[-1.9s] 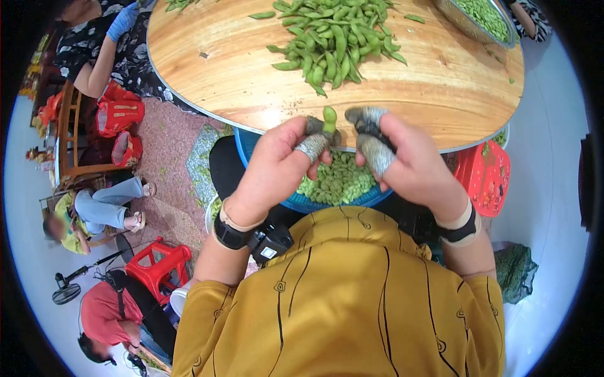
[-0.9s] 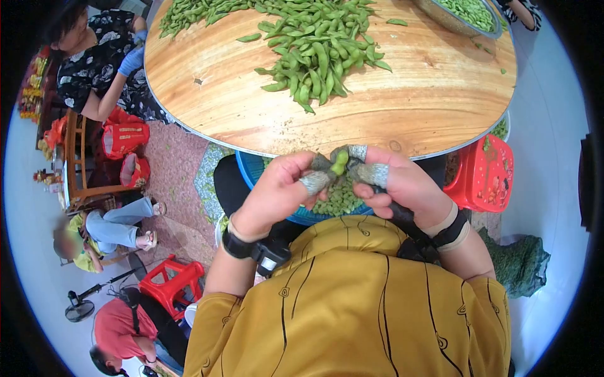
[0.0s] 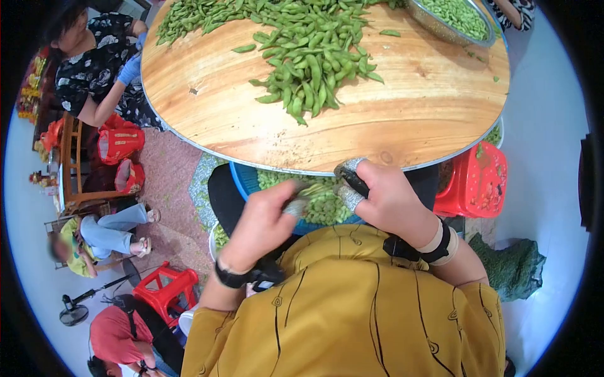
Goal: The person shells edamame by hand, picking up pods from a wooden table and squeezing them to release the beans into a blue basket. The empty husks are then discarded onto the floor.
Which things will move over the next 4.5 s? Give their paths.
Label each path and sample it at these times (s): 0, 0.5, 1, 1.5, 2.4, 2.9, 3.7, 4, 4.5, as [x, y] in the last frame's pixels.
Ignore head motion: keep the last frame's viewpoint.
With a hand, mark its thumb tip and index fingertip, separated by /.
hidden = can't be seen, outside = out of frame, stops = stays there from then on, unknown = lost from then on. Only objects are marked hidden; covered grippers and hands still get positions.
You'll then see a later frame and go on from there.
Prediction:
green edamame pod: hidden [360, 65] [355, 153] [346, 142] [350, 166] [349, 186] [345, 195] [260, 175] hidden
left hand: [298, 203]/[302, 193] [232, 189]/[230, 171] [338, 158]/[352, 171] [336, 168]/[345, 159] [343, 184]/[342, 184] [327, 207]/[349, 205] [333, 204]/[331, 189] [249, 194]/[256, 166] [274, 183]/[278, 167]
right hand: [350, 189]/[351, 172] [369, 73]/[376, 62] [371, 150]/[364, 136] [369, 173]/[349, 140] [368, 176]/[352, 175] [357, 197]/[361, 171] [354, 201]/[356, 191] [364, 172]/[364, 160] [381, 114]/[389, 104]

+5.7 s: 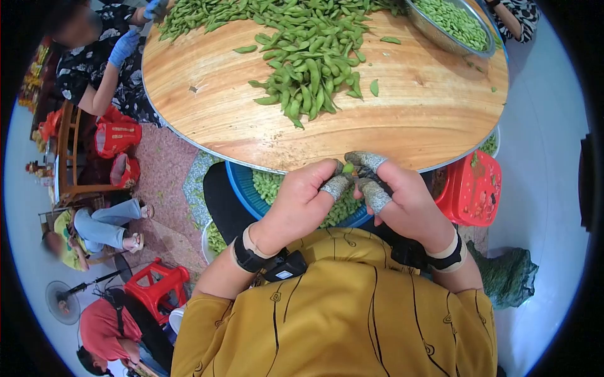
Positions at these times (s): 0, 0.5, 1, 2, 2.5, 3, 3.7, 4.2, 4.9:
green edamame pod: [348, 169] [344, 177] [336, 192] hidden hidden hidden hidden hidden hidden
small green edamame pod: [375, 88] [375, 88] [375, 88] [370, 98] [356, 117] [341, 139] stops
green edamame pod: hidden hidden hidden hidden hidden [339, 128] [322, 156] [333, 169] [328, 174]
left hand: [335, 187]/[349, 180] [324, 180]/[343, 180] [320, 189]/[335, 192] [215, 180]/[217, 169] [269, 174]/[276, 167] [192, 196]/[190, 185] [315, 176]/[323, 163] [315, 186]/[317, 176] [319, 193]/[325, 190]
right hand: [368, 191]/[355, 162] [354, 192]/[339, 176] [343, 201]/[341, 183] [379, 111]/[385, 104] [360, 108]/[371, 93] [358, 144]/[363, 134] [351, 186]/[341, 162] [350, 184]/[332, 170] [356, 198]/[335, 180]

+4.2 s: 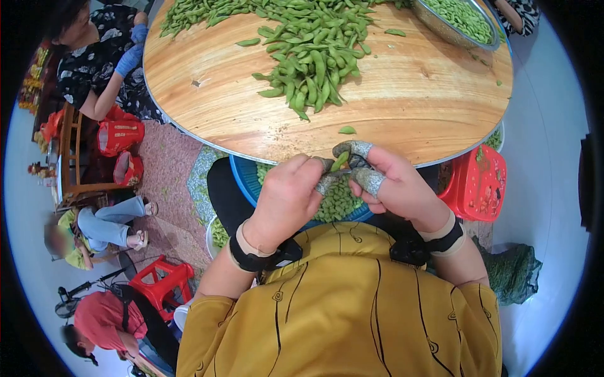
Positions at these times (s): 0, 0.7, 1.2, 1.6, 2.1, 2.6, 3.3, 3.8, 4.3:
small green edamame pod: [347, 130] [347, 130] [347, 130] [347, 130] [347, 130] [341, 143] [333, 160] [330, 177] [335, 188]
green edamame pod: [340, 161] [335, 167] [325, 189] [330, 202] [212, 190] hidden hidden hidden hidden
left hand: [321, 179]/[324, 169] [325, 186]/[332, 183] [306, 201]/[313, 203] [311, 207]/[316, 203] [208, 200]/[204, 192] [308, 161]/[317, 157] [313, 175]/[325, 169] [319, 181]/[333, 180] [311, 187]/[326, 195]
right hand: [358, 177]/[339, 162] [364, 192]/[342, 173] [353, 206]/[359, 190] [346, 204]/[346, 196] [349, 160]/[350, 141] [352, 183]/[349, 158] [353, 185]/[340, 165] [346, 191]/[330, 167] [337, 196]/[332, 185]

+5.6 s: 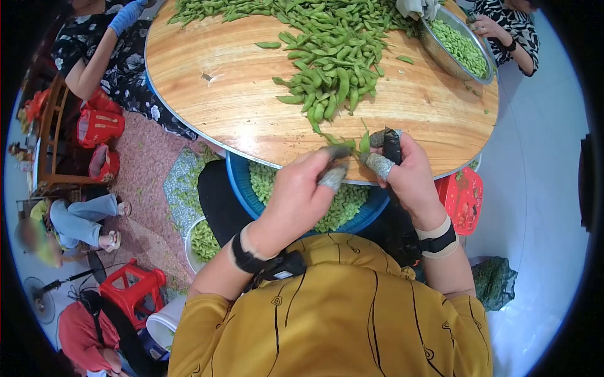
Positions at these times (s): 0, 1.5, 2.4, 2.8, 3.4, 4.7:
green edamame pod: [364, 143] [363, 191] [362, 173] [366, 179] [362, 185] [352, 230]
left hand: [334, 171]/[344, 156] [352, 190]/[361, 201] [341, 193]/[351, 184] [346, 197]/[353, 188] [341, 182]/[363, 196] [340, 215]/[348, 223]
right hand: [367, 157]/[372, 148] [376, 195]/[371, 179] [384, 202]/[366, 174] [381, 202]/[363, 184] [376, 196]/[363, 181] [348, 212]/[350, 216]

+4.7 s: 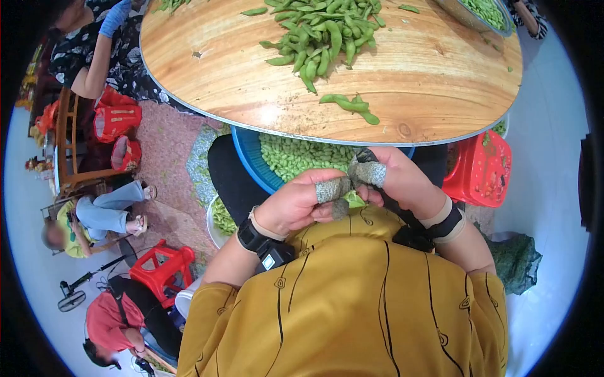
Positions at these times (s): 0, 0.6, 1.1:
green edamame pod: [370, 118] [365, 110] [349, 126]
left hand: [339, 182]/[349, 190] [218, 163]/[209, 155] [342, 152]/[352, 140]
right hand: [350, 178]/[355, 182] [372, 117]/[372, 99] [381, 154]/[368, 127]

